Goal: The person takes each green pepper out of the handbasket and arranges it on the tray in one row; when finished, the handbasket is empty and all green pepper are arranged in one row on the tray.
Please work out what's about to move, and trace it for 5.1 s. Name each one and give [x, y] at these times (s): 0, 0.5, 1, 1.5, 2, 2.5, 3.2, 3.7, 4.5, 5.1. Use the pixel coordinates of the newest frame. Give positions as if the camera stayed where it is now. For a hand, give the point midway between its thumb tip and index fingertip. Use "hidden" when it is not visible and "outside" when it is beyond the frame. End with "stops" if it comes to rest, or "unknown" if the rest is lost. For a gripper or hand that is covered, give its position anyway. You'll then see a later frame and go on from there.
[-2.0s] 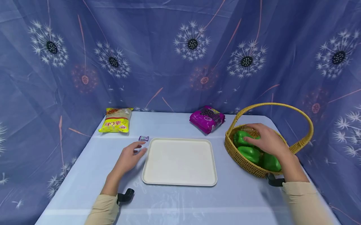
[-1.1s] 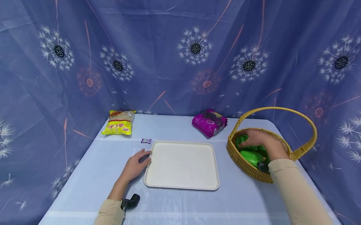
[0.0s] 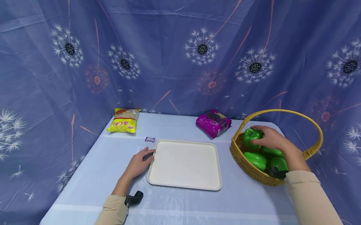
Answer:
green bell pepper: [253, 138] [253, 136] [249, 139] [237, 141] [220, 139] [209, 138] [193, 138] [183, 136] [166, 139] [161, 138]
right hand: [252, 135] [256, 132] [253, 136] [240, 138] [222, 137] [210, 136] [193, 136] [185, 135] [167, 138] [162, 137]

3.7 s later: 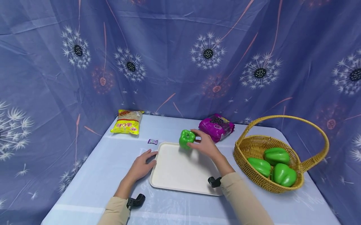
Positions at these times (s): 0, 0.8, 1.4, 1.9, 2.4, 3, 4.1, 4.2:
green bell pepper: [187, 139] [170, 142] [165, 141] stops
right hand: [189, 138] [171, 140] [166, 139] [168, 142] [165, 142] [166, 141] [189, 137] [192, 138]

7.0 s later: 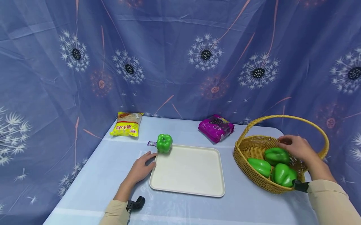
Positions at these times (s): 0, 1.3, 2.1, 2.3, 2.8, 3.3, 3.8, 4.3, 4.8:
green bell pepper: [277, 156] [267, 153] [267, 151] stops
right hand: [279, 143] [267, 151] [273, 149] [271, 147] [267, 146] stops

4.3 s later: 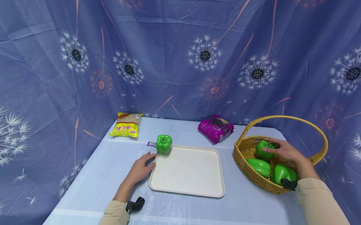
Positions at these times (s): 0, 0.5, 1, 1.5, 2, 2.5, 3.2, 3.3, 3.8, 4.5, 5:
green bell pepper: [265, 150] [265, 150] [266, 149] [265, 148] [256, 148] [241, 146] [223, 149] [220, 148] [208, 147] [197, 146] [190, 146]
right hand: [266, 145] [266, 145] [267, 144] [267, 142] [258, 142] [243, 143] [223, 145] [220, 145] [207, 144] [196, 142] [187, 143]

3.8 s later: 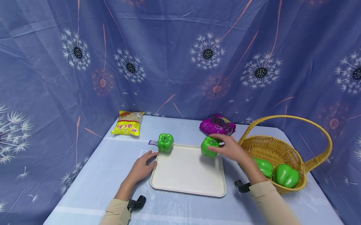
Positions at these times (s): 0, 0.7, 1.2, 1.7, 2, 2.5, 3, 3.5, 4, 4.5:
green bell pepper: [210, 146] [198, 145] [191, 146] [184, 145] [181, 144] stops
right hand: [209, 143] [197, 141] [189, 143] [182, 141] [178, 141] [177, 142] [178, 140] [177, 141] [179, 140] [185, 138]

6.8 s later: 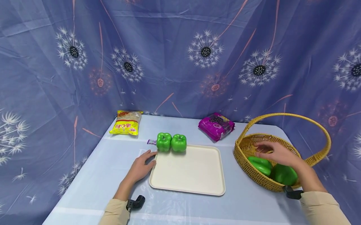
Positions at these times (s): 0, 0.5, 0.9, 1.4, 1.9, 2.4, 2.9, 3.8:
green bell pepper: [260, 165] [260, 165] [260, 166] [260, 164] [260, 159] [260, 153] [256, 153] [254, 153]
right hand: [257, 152] [261, 159] [261, 164] [260, 162] [261, 157] [258, 150] [258, 150] [254, 148]

